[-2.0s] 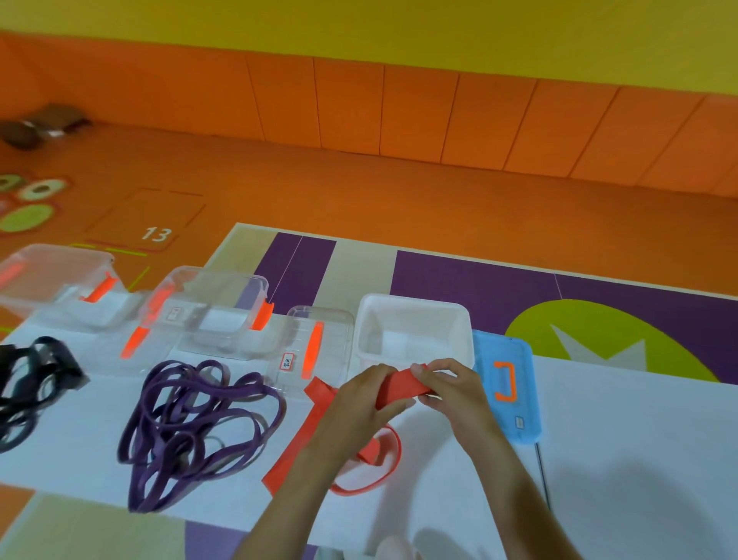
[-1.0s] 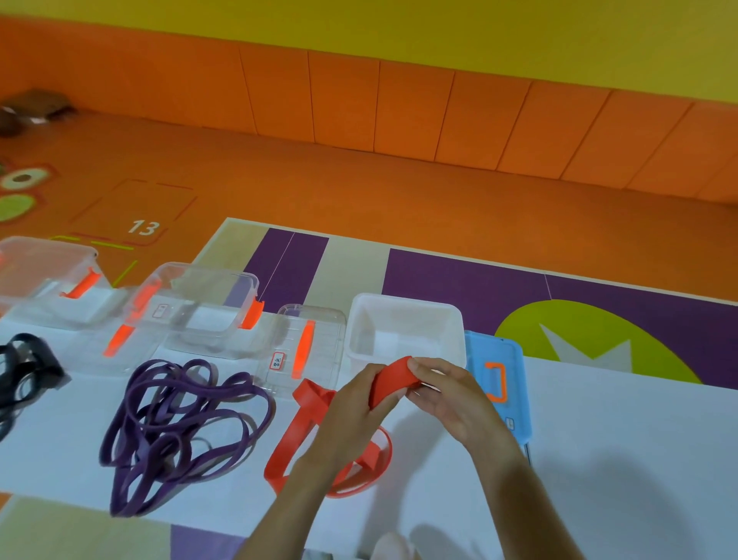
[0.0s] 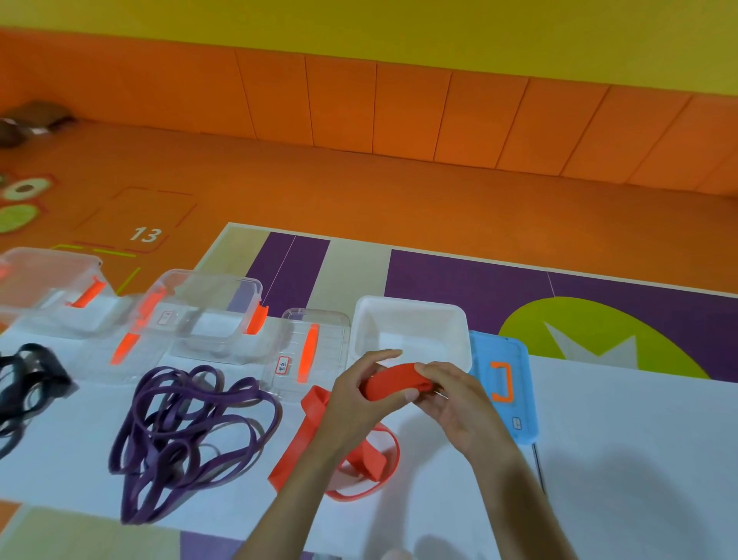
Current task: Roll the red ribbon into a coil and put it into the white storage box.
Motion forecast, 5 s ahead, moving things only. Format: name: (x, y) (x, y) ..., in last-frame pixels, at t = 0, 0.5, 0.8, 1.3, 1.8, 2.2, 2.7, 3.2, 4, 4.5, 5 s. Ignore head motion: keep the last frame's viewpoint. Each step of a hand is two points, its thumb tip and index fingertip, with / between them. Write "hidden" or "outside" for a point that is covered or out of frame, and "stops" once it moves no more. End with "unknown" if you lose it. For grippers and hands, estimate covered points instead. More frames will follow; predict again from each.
red ribbon: (391, 382) (389, 370) (404, 382) (391, 419) (380, 428) (387, 434) (383, 440) (384, 448) (362, 430) (390, 424) (395, 422)
left hand: (415, 389)/(401, 356) (413, 369)/(403, 348) (433, 388)/(424, 353) (416, 389)/(412, 377) (405, 379)/(403, 379) (396, 364)/(403, 375) (398, 377)/(402, 394) (409, 390)/(403, 395) (398, 366)/(388, 378) (392, 355)/(402, 362) (420, 353)/(415, 355)
right hand: (415, 367)/(415, 369) (407, 362)/(399, 363) (417, 361)/(405, 368) (411, 376)/(425, 364) (415, 370)/(421, 355) (412, 371)/(405, 362) (411, 390)/(400, 375) (416, 395)/(414, 374) (417, 357)/(416, 343) (404, 374)/(412, 363) (420, 369)/(429, 358)

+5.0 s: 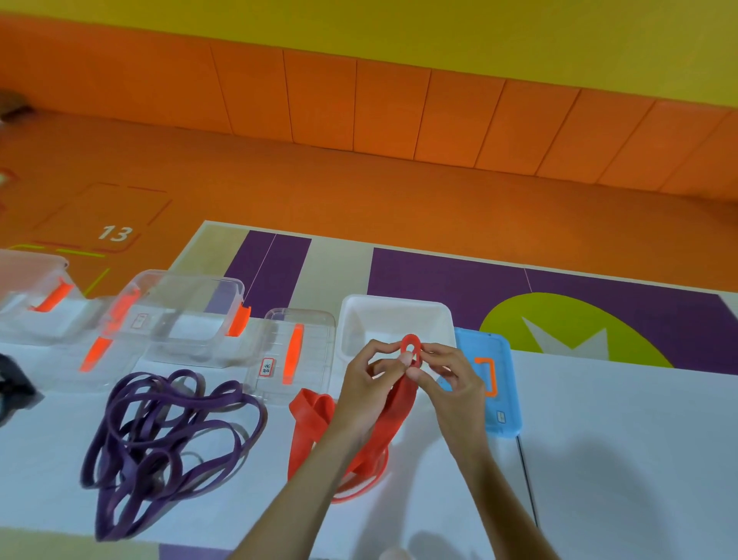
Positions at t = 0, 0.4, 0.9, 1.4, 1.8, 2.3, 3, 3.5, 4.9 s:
red ribbon: (386, 421) (368, 433) (378, 406) (379, 411) (382, 408) (374, 414) (359, 418) (370, 402) (406, 372)
left hand: (411, 352)/(406, 353) (406, 381)/(403, 362) (403, 358)/(397, 336) (401, 355)/(398, 336) (406, 358)/(401, 335) (402, 361)/(398, 340) (400, 371)/(399, 349) (402, 338)/(405, 312) (420, 319)/(425, 296)
right hand: (411, 368)/(419, 357) (411, 372)/(409, 347) (417, 347)/(414, 334) (415, 355)/(418, 341) (424, 352)/(428, 328) (418, 356)/(413, 337) (413, 373)/(409, 349) (408, 355)/(413, 332) (438, 321)/(434, 308)

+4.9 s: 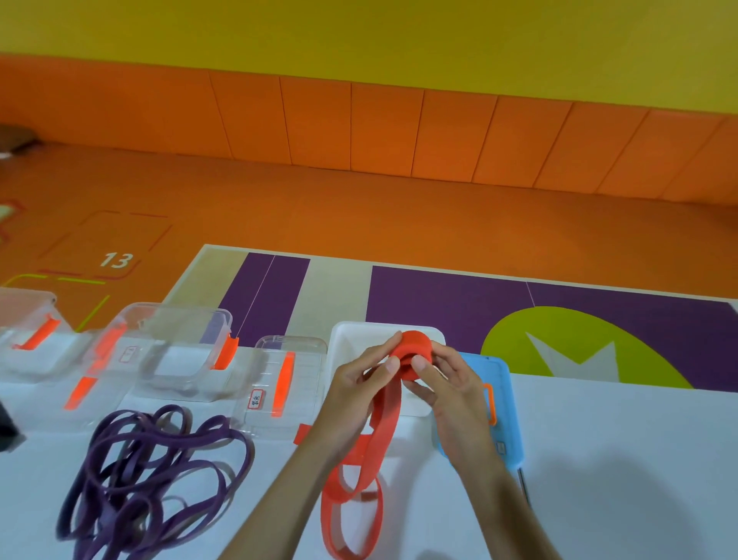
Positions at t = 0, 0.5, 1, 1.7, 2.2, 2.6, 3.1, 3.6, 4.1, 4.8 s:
red ribbon: (385, 416) (364, 424) (370, 422) (367, 431) (378, 401) (382, 383) (373, 390) (356, 404) (331, 400) (332, 389)
left hand: (399, 357)/(404, 331) (392, 371)/(391, 349) (380, 362)/(381, 348) (398, 367)/(407, 344) (414, 344)/(411, 327) (410, 326)/(410, 307) (388, 339)/(366, 342) (365, 376)/(351, 332) (343, 353)/(332, 349) (347, 331)/(338, 332)
right hand: (418, 359)/(416, 344) (399, 366)/(402, 345) (389, 384)/(395, 367) (398, 379)/(404, 369) (429, 352)/(434, 336) (424, 339)/(438, 324) (401, 349)/(418, 333) (378, 363)/(392, 341) (360, 354)/(371, 336) (352, 356)/(378, 341)

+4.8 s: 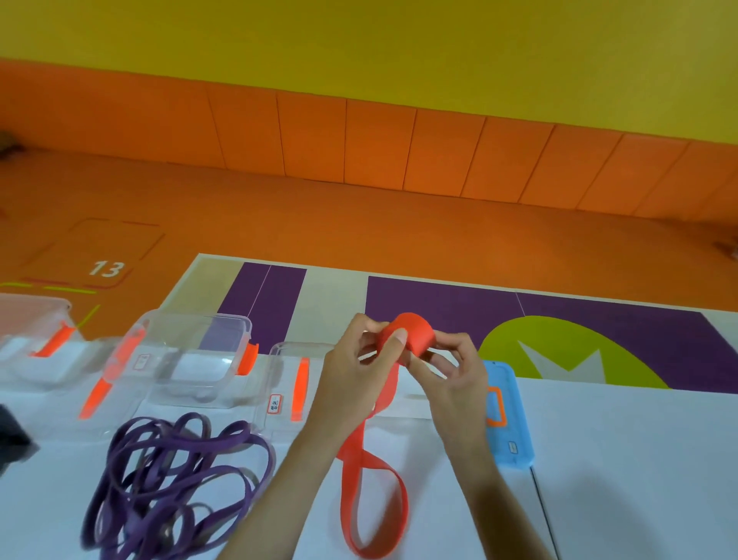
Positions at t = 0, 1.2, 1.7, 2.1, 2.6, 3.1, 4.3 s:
red ribbon: (389, 383) (439, 364) (443, 372) (458, 366) (455, 370) (438, 377) (446, 363)
left hand: (404, 330)/(391, 331) (461, 391)/(433, 345) (463, 388)/(437, 344) (437, 377)/(435, 352) (444, 376)/(442, 349) (442, 387)/(428, 346) (431, 390)/(425, 358)
right hand: (403, 354)/(427, 339) (422, 366)/(434, 353) (440, 358)/(447, 342) (448, 368)/(450, 345) (449, 361)/(454, 347) (445, 387)/(441, 354) (457, 371)/(462, 340)

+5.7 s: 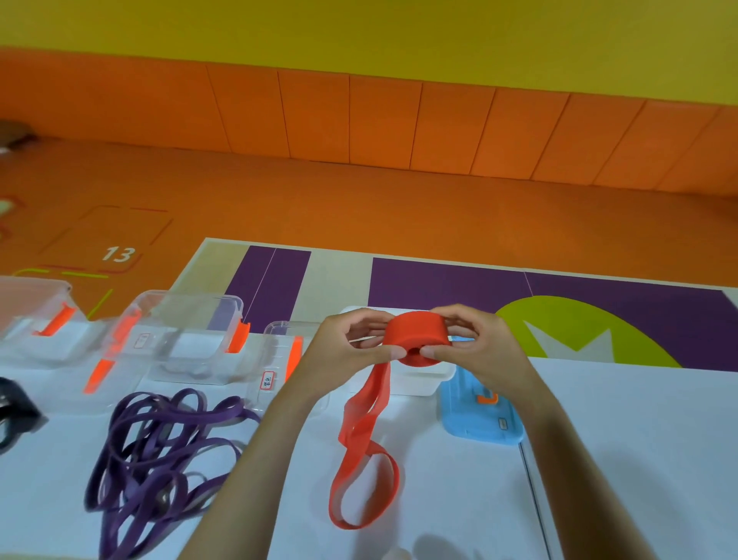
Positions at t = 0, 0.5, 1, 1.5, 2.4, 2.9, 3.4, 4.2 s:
red ribbon: (414, 336) (416, 351) (430, 316) (424, 307) (421, 324) (421, 318) (418, 323) (416, 324)
left hand: (403, 349)/(394, 318) (412, 359)/(410, 325) (423, 308)/(416, 275) (425, 312)/(409, 259) (411, 334)/(407, 307) (412, 329)/(403, 302) (403, 331)/(395, 304) (406, 318)/(399, 292)
right hand: (420, 353)/(425, 315) (419, 366)/(419, 330) (446, 320)/(454, 294) (439, 315)/(443, 277) (433, 340)/(437, 308) (425, 331)/(439, 299) (433, 330)/(441, 302) (422, 332)/(434, 303)

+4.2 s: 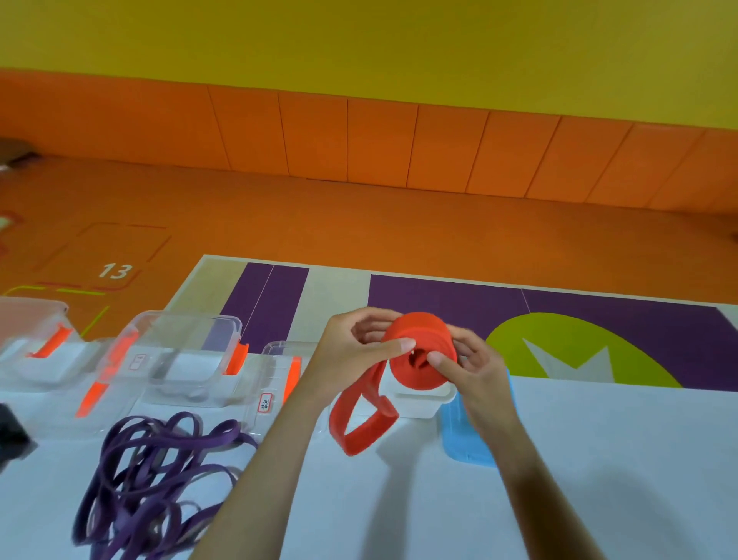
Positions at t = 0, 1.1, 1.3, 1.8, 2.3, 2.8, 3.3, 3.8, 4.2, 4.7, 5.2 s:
red ribbon: (417, 350) (428, 352) (434, 365) (420, 367) (416, 364) (413, 377) (366, 399) (357, 392) (377, 365) (394, 345) (391, 363)
left hand: (407, 345)/(400, 318) (420, 358)/(409, 322) (416, 359)/(412, 334) (409, 360)/(399, 343) (404, 361)/(395, 346) (375, 366)/(367, 361) (332, 385)/(337, 385) (324, 380)/(326, 364) (361, 372)/(343, 354) (401, 365)/(377, 331) (400, 378)/(383, 354)
right hand: (424, 358)/(435, 329) (443, 355)/(455, 322) (452, 362)/(459, 336) (435, 368)/(442, 347) (429, 368)/(433, 349) (419, 368)/(425, 351) (371, 393)/(383, 383) (373, 394)/(375, 389) (390, 379)/(391, 371) (402, 355)/(409, 350) (402, 371)/(407, 370)

